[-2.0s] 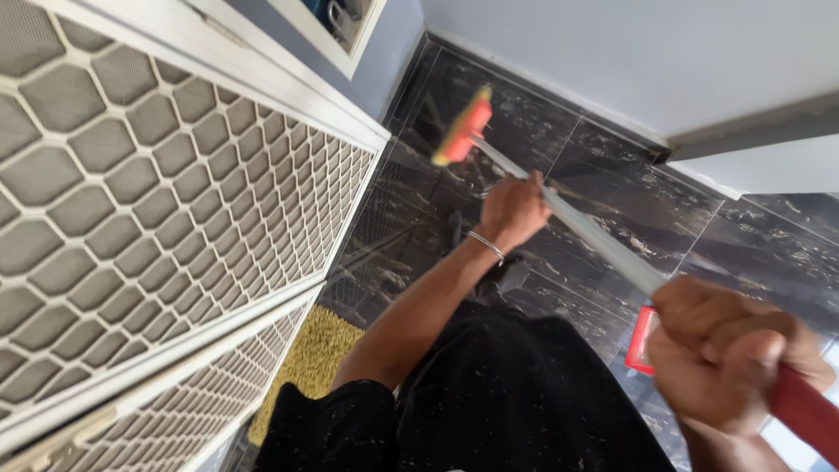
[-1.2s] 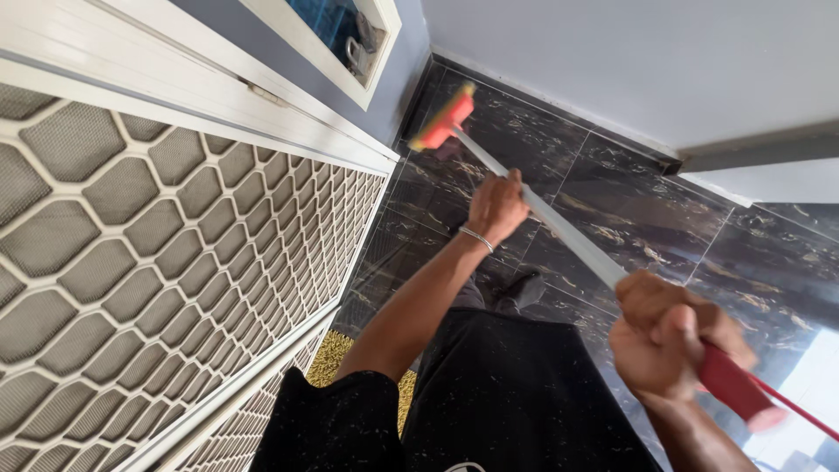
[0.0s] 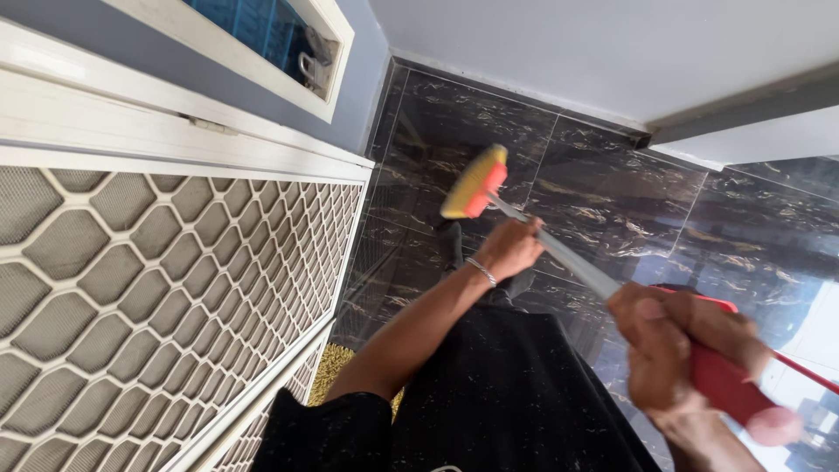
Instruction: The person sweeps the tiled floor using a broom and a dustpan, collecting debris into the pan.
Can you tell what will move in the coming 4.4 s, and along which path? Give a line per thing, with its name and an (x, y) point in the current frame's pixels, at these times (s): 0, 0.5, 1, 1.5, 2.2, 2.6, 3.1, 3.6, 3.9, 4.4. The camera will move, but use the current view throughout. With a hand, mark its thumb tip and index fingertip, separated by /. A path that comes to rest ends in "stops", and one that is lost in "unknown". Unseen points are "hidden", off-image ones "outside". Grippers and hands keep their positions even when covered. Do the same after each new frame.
broom with gray handle, red head and yellow bristles: (551, 244) (542, 170) (580, 250) (523, 205) (553, 270) (548, 340) (550, 274) (570, 361) (581, 326) (601, 317)
left hand: (544, 235)/(538, 226) (522, 168)/(517, 159) (571, 252)/(563, 243) (511, 199)/(514, 181) (530, 246)/(539, 233) (525, 309)/(536, 300) (532, 252)/(547, 236) (537, 331)/(547, 315) (550, 300)/(539, 281) (581, 282)/(561, 280)
right hand: (656, 295)/(645, 324) (742, 234)/(698, 273) (761, 369)/(715, 403) (625, 318)/(593, 343) (650, 436)/(612, 448) outside (559, 421)/(542, 429) outside outside outside

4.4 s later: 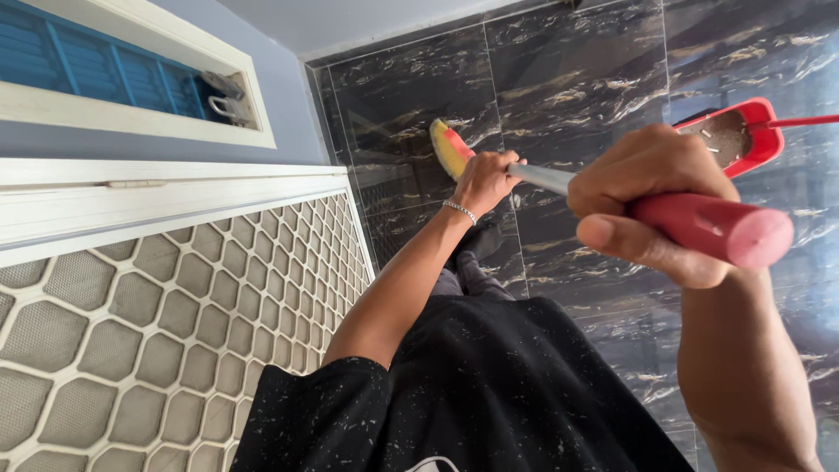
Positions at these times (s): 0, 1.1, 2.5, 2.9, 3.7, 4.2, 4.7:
broom with gray handle, red head and yellow bristles: (528, 173) (518, 159) (602, 170) (553, 173) (598, 171) (462, 131) (452, 75)
left hand: (527, 163)/(510, 174) (502, 158)/(495, 159) (589, 167)/(587, 149) (540, 183)/(516, 176) (590, 167)/(581, 162) (459, 134)/(447, 138) (461, 92)/(449, 90)
right hand: (588, 241)/(640, 240) (651, 128)/(628, 199) (697, 232)/(703, 283) outside/(837, 264) (744, 228)/(727, 269) (687, 89)/(661, 146) (641, 16)/(632, 75)

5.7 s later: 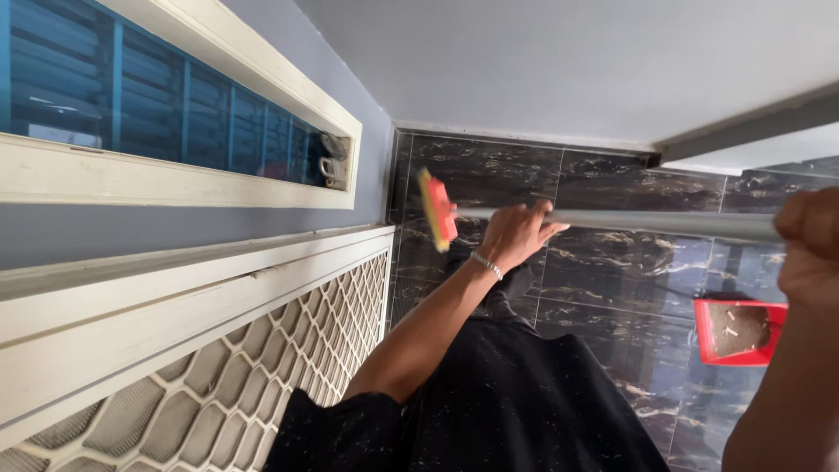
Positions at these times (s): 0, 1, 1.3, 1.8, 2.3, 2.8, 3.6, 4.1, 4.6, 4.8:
broom with gray handle, red head and yellow bristles: (566, 218) (555, 223) (578, 183) (563, 223) (660, 252) (607, 221) (621, 211) (649, 228) (604, 238) (643, 251)
left hand: (562, 224)/(542, 217) (538, 219)/(520, 229) (562, 179)/(546, 174) (534, 216)/(527, 210) (629, 247)/(619, 239) (585, 229)/(564, 226) (572, 204)/(559, 205) (621, 225)/(608, 219) (573, 231)/(560, 229) (622, 241)/(604, 239)

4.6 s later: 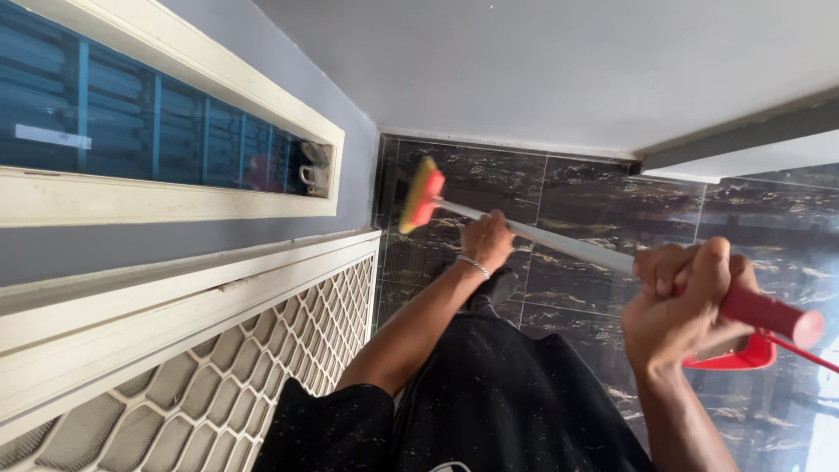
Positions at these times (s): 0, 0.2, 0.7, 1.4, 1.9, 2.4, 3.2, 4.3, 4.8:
broom with gray handle, red head and yellow bristles: (524, 231) (556, 242) (515, 226) (441, 166) (495, 159) (486, 161) (496, 164) (581, 196) (516, 199)
left hand: (513, 228)/(500, 226) (556, 236)/(541, 235) (509, 219)/(496, 237) (437, 177)/(429, 177) (487, 178)/(485, 177) (476, 174)/(477, 176) (491, 182)/(483, 185) (568, 198)/(549, 208) (491, 197)/(486, 202)
right hand: (714, 246)/(699, 289) (710, 281)/(691, 323) (723, 226)/(722, 251) (525, 92)/(542, 126) (662, 93)/(637, 129) (636, 95)/(637, 140) (648, 58)/(658, 105) (813, 203)/(803, 239) (643, 180)/(650, 209)

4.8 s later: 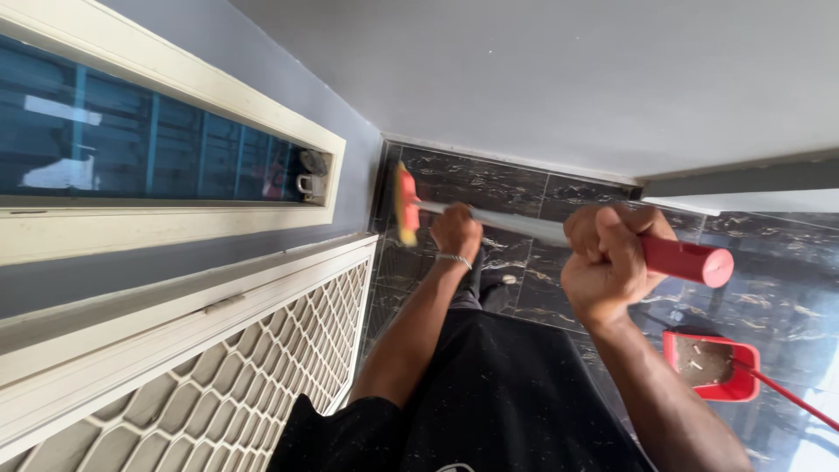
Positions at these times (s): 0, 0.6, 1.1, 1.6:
broom with gray handle, red head and yellow bristles: (493, 219) (584, 264) (537, 247) (569, 265)
left hand: (473, 211)/(467, 216) (569, 248)/(552, 249) (521, 232)/(507, 234) (540, 248)/(533, 249)
right hand: (612, 218)/(617, 247) (754, 366)/(731, 387) (717, 331)/(699, 354) (786, 370)/(760, 402)

